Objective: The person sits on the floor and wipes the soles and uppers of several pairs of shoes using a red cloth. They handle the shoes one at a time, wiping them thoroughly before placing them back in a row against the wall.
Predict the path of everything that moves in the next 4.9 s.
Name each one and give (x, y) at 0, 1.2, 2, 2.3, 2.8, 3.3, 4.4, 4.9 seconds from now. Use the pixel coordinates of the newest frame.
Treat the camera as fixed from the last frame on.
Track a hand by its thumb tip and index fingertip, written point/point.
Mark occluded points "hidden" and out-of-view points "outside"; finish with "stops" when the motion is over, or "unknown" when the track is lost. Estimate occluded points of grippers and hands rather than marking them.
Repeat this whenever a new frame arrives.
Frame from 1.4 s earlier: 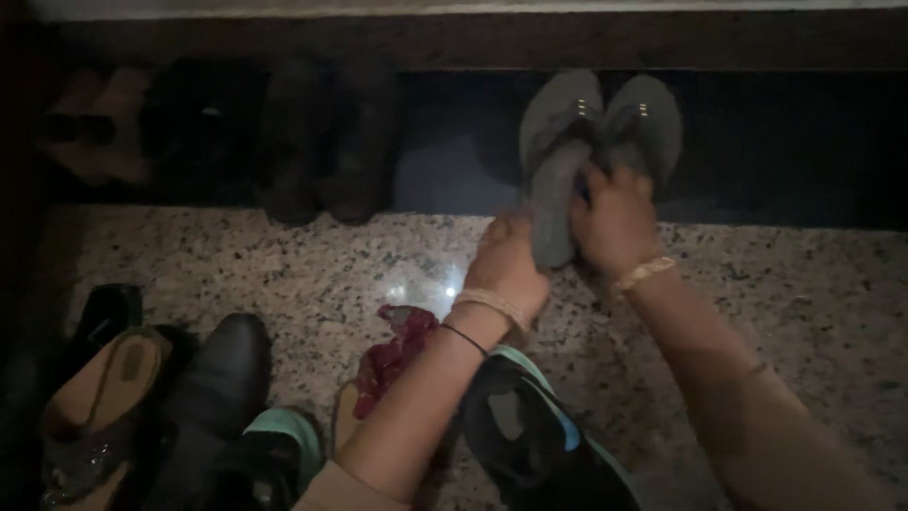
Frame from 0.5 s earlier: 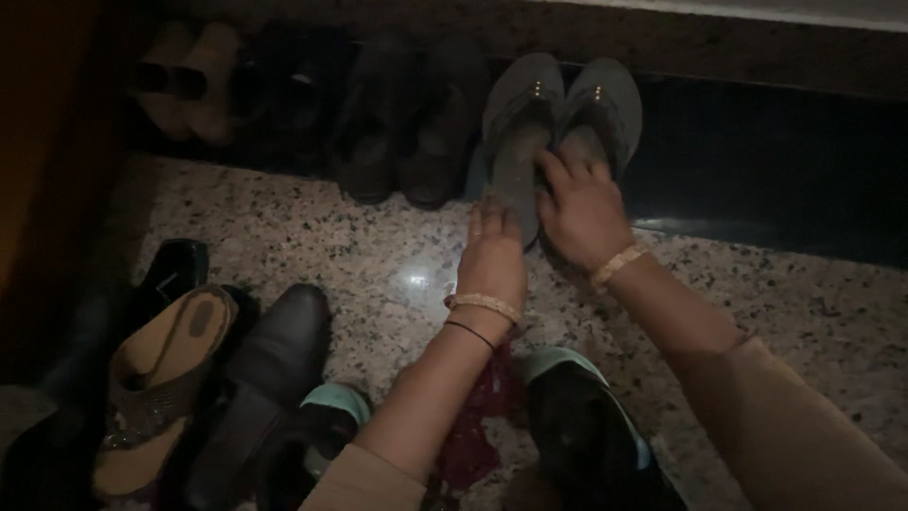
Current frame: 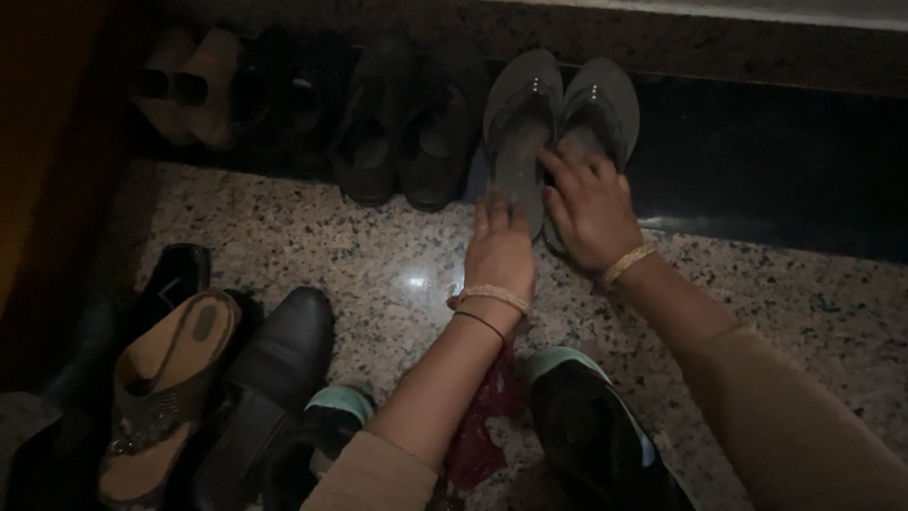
grey flip-flop: (521, 139) (432, 223) stops
grey flip-flop: (593, 139) (540, 211) stops
red cloth: (485, 419) (416, 442) (245, 459) (290, 474) (344, 463) (503, 429) (350, 462) (352, 459)
tan sandal with brown strap: (163, 395) (163, 395) (163, 395) (163, 395) (163, 395) (163, 395) (87, 503) outside
black sandal with jeweled rings: hidden hidden hidden hidden hidden hidden (120, 426) (158, 397)
left hand: (516, 236)/(512, 199) (388, 470)/(384, 419) (138, 454)/(153, 434) (222, 449)/(238, 443) (223, 433)/(229, 422) (237, 475)/(222, 460) (214, 456)/(225, 435) (185, 390)/(168, 351)
right hand: (548, 195)/(546, 152) (377, 481)/(390, 453) (182, 496)/(160, 452) outside/(200, 480) (313, 472)/(315, 413) (478, 452)/(475, 424) outside/(320, 441) outside/(318, 443)

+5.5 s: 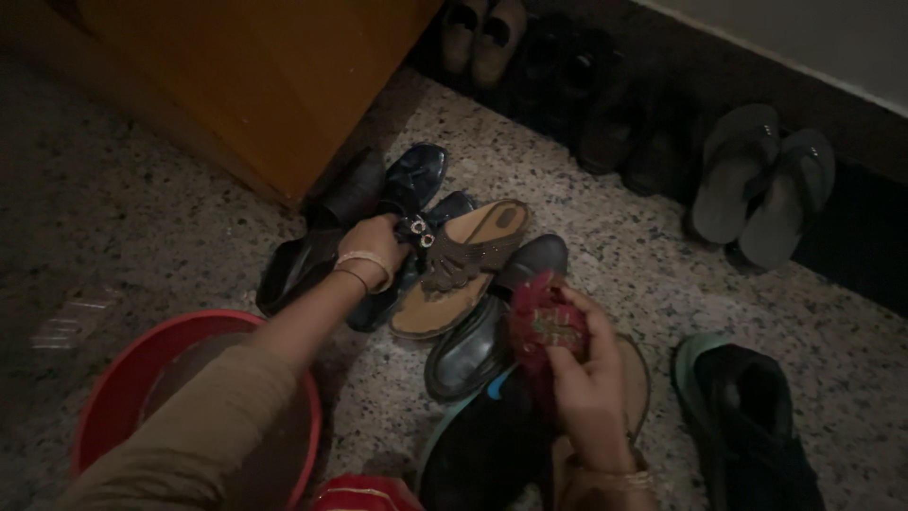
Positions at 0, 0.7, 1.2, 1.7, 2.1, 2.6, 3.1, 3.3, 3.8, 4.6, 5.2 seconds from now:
red cloth: (546, 329) (569, 315) (603, 283) (614, 280) (607, 262) (676, 221) (642, 238) (661, 242) (679, 261) (641, 280) (629, 329)
black sandal with jeweled rings: (411, 241) (459, 205) (530, 242) (548, 268) (553, 256) (577, 251) (581, 268) (585, 268) (640, 264) (602, 311) (604, 274)
left hand: (404, 243)/(398, 224) (408, 198)/(413, 177) (480, 228)/(487, 250) (508, 246)/(528, 269) (508, 236)/(542, 246) (537, 236)/(569, 247) (546, 240)/(572, 265) (549, 238)/(567, 261) (600, 232)/(604, 259) (544, 303)/(558, 336) (555, 331)/(589, 311)
right hand: (550, 342)/(562, 292) (579, 324)/(605, 269) (602, 310)/(645, 248) (614, 304)/(625, 235) (590, 298)/(589, 249) (696, 224)/(687, 150) (664, 274)/(632, 185) (682, 274)/(663, 191) (695, 280)/(673, 221) (658, 336)/(637, 285) (602, 417)/(586, 367)

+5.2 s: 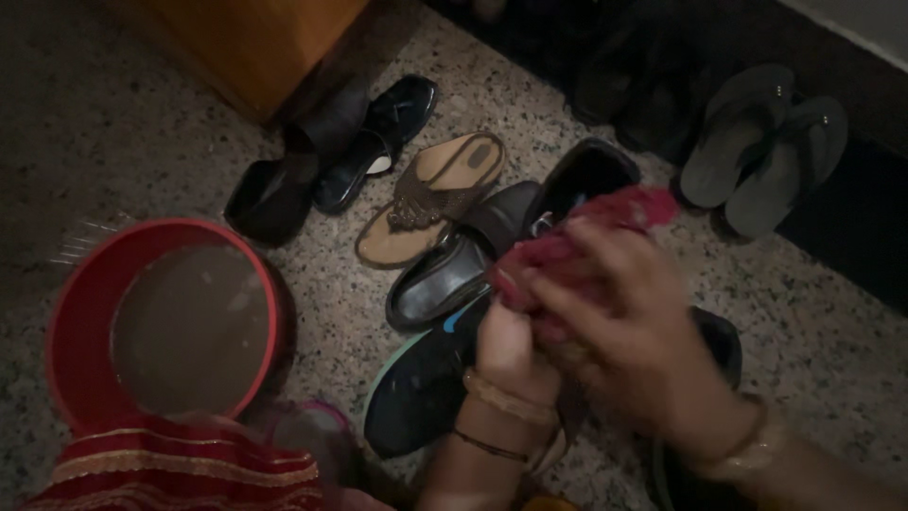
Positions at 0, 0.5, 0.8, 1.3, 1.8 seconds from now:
red cloth: (582, 248) (624, 176) (604, 209) (686, 159) (618, 193)
black sandal with jeweled rings: (567, 199) (578, 245) (567, 246) (559, 245) (563, 267)
left hand: (516, 261)/(553, 244) (535, 250)/(545, 278) (525, 243)/(560, 254) (509, 232)/(567, 220) (535, 243)/(568, 235)
right hand: (545, 337)/(532, 283) (635, 185)/(624, 127) (609, 255)/(598, 201) (712, 193)/(692, 124) (634, 233)/(610, 161)

